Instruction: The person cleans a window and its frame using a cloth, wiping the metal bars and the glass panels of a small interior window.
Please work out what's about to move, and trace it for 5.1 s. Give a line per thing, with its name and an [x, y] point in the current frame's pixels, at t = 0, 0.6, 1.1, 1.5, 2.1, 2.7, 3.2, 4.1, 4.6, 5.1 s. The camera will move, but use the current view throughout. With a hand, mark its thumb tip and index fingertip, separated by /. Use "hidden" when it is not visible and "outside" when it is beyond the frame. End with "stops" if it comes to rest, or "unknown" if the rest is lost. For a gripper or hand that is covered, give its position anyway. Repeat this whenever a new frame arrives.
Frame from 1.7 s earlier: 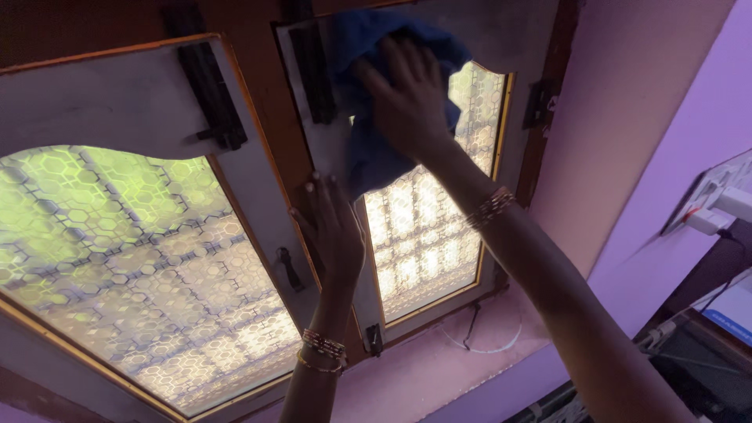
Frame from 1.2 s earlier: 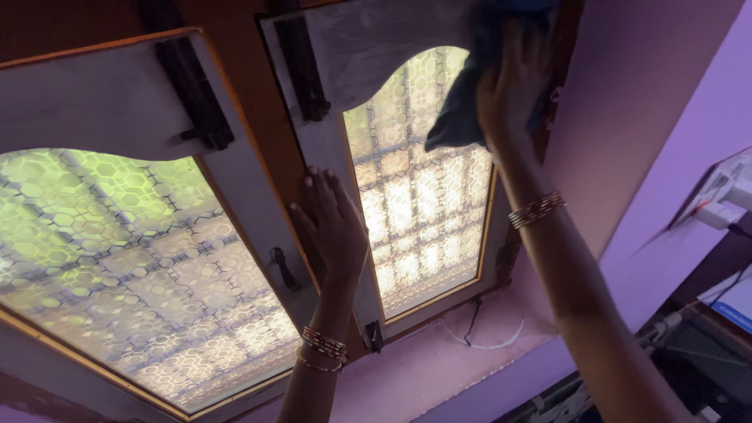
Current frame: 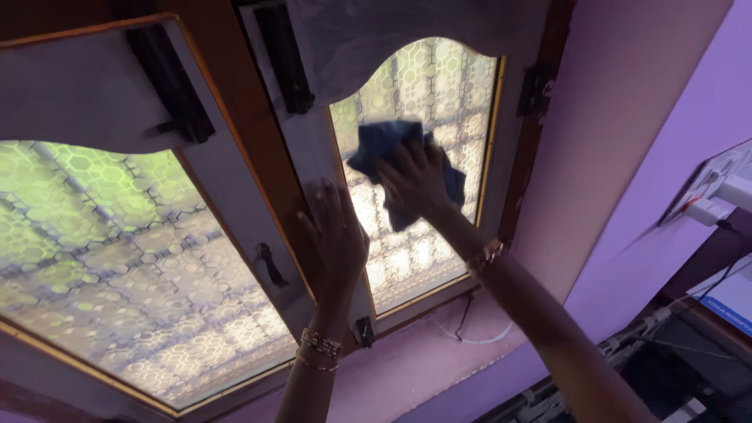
blue cleaning cloth: [402, 162] [447, 99] [475, 133] [515, 46] [540, 51] [474, 265] [426, 156] [442, 316] [478, 297] [462, 312]
left hand: [350, 214]/[342, 184] [348, 221]/[352, 192] [344, 220]/[347, 191] [349, 219]/[353, 193] [348, 214]/[349, 190] [345, 223]/[353, 195] [352, 239]/[353, 207] [356, 252]/[328, 224] [361, 250]/[349, 234] [361, 253]/[357, 244]
right hand: [382, 180]/[380, 161] [424, 103]/[441, 67] [485, 110]/[516, 70] [492, 31]/outside [523, 46]/[560, 4] [467, 260]/[478, 239] [403, 174]/[404, 148] [431, 318]/[420, 307] [475, 291]/[466, 271] [451, 310]/[438, 291]

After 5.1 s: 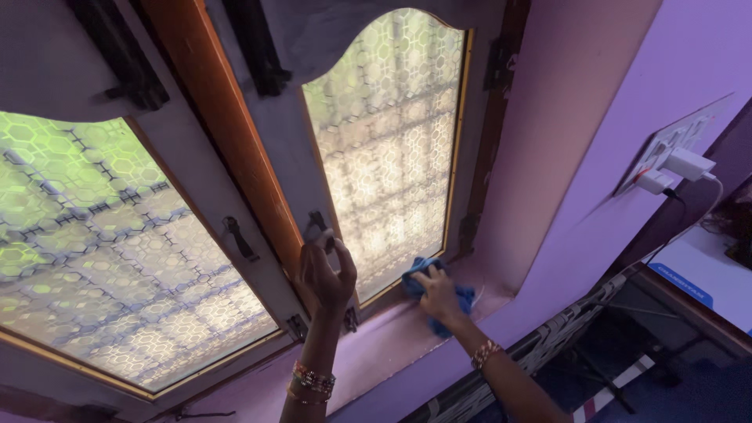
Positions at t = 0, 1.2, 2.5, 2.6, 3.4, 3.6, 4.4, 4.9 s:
blue cleaning cloth: [437, 294] [362, 326] [515, 230] [523, 235] [710, 303] outside outside outside
cream window shutter with patterned glass: [390, 141] [389, 149] [460, 187] [470, 194] [588, 186] [611, 184] [659, 193] [669, 164]
left hand: [333, 240]/[329, 231] [333, 232]/[288, 212] [445, 287]/[414, 264] [462, 299]/[432, 272] [619, 359]/[584, 304] [679, 363]/[656, 306] [569, 262]/[558, 215] [550, 266]/[550, 217]
right hand: [426, 292]/[413, 274] [363, 331]/[364, 301] [529, 209]/[540, 173] [535, 218]/[552, 174] [697, 281]/[743, 225] outside outside outside

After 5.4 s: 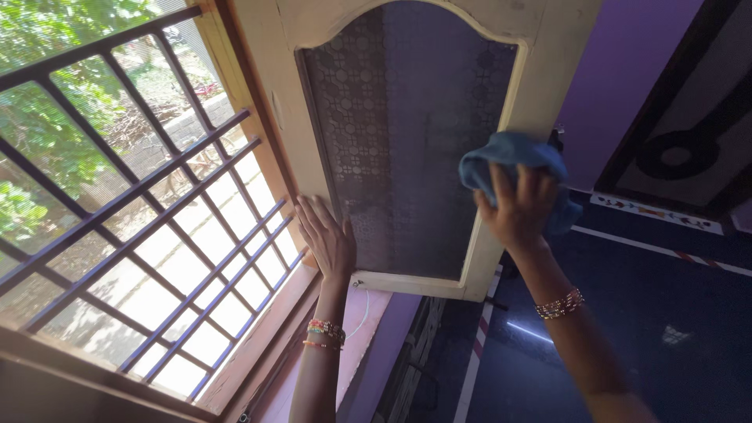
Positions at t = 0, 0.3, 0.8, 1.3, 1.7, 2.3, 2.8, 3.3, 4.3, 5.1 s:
blue cleaning cloth: [519, 174] [526, 148] [524, 112] [522, 66] [369, 56] [367, 235] [373, 256] [381, 290] [379, 298] [411, 307]
left hand: [346, 223]/[314, 199] [336, 224]/[316, 196] [332, 224]/[314, 200] [330, 225]/[316, 199] [335, 224]/[318, 195] [326, 241]/[307, 217] [343, 238]/[340, 202] [339, 246]/[339, 205] [345, 231]/[341, 202] [346, 236]/[343, 202]
right hand: [483, 191]/[493, 163] [513, 159]/[518, 124] unknown

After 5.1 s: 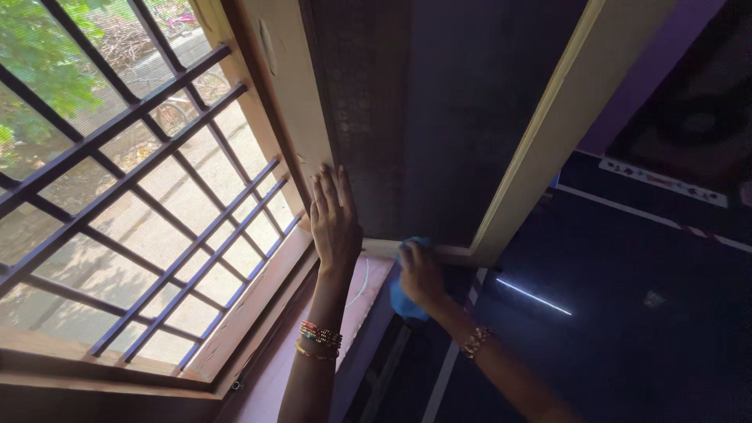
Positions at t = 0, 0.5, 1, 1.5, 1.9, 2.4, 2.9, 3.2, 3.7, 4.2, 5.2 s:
blue cleaning cloth: [409, 282] [421, 288] [447, 302] [463, 252] [495, 169] [490, 118] [467, 223] [515, 72] [472, 216] [483, 189] [461, 270]
cream window shutter with patterned glass: [437, 94] [437, 94] [437, 94] [437, 94] [415, 101] [422, 100] [419, 104] [418, 103] [421, 103] [424, 98] [423, 93]
left hand: [340, 205]/[337, 167] [339, 212]/[335, 171] [344, 214]/[337, 174] [458, 232]/[423, 209] [525, 162]/[517, 142] [499, 123]/[506, 82] [488, 222]/[489, 195] [548, 66]/[546, 18] [492, 215]/[491, 186] [502, 191]/[505, 166] [474, 284]/[491, 272]
right hand: [404, 269]/[403, 249] [414, 277]/[412, 249] [452, 288]/[452, 262] [528, 221]/[526, 208] [610, 70]/[601, 54] [603, 81]/[639, 41] [573, 91]/[584, 43] [562, 85]/[583, 41] [576, 90]/[591, 38] [575, 92]/[590, 42] [576, 85]/[589, 37]

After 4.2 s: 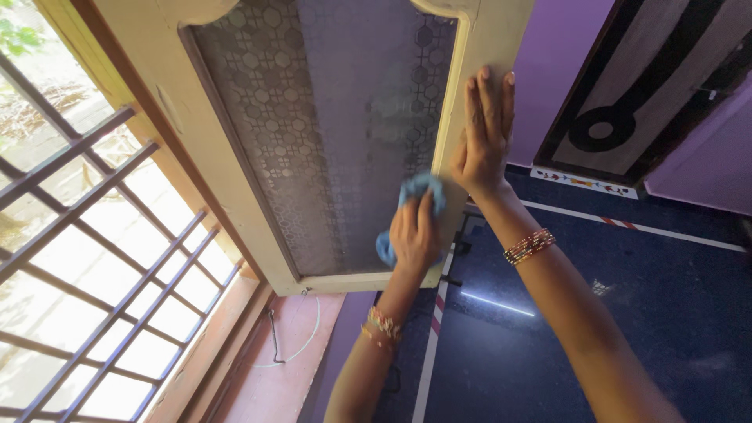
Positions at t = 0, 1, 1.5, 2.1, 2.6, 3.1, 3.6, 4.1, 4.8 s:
blue cleaning cloth: [411, 214] [408, 292] [433, 148] [306, 67] [281, 27] [202, 44] [252, 198] [316, 89] [321, 154]
left hand: [429, 213]/[427, 191] [423, 304]/[436, 290] [453, 156]/[467, 127] [300, 3]/outside outside [126, 19]/outside [231, 196]/[198, 145] [270, 79]/[216, 64] [288, 183]/[287, 161]
right hand: [470, 123]/[472, 82] [469, 118]/[471, 78] [464, 117]/[504, 86] [491, 122]/[506, 83] [445, 137]/[433, 108] [442, 145]/[431, 105] [436, 138]/[428, 102] [332, 129]/[316, 116] [337, 192]/[319, 183]

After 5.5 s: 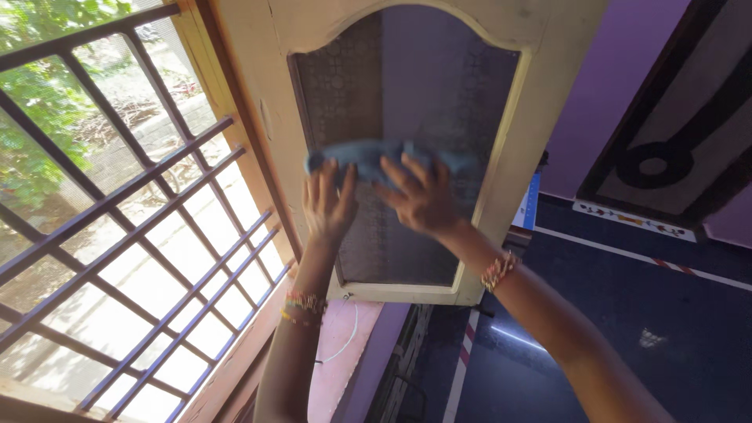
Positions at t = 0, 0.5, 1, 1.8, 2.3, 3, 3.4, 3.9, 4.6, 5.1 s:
blue cleaning cloth: [382, 162] [409, 38] [415, 178] [419, 216] [423, 72] [395, 59] [384, 177] [352, 78] [356, 154] [357, 227]
left hand: [343, 182]/[351, 165] [356, 77]/[366, 40] [385, 192]/[390, 174] [396, 232]/[407, 217] [376, 99]/[399, 68] [349, 85]/[362, 53] [349, 197]/[362, 178] [314, 101]/[320, 78] [322, 177]/[328, 159] [337, 245]/[340, 231]
right hand: [393, 201]/[375, 187] [422, 92]/[402, 84] [420, 206]/[413, 199] [436, 240]/[430, 234] [448, 127]/[436, 104] [424, 101]/[408, 89] [404, 199]/[390, 196] [385, 113]/[367, 103] [380, 182]/[364, 173] [379, 250]/[370, 243]

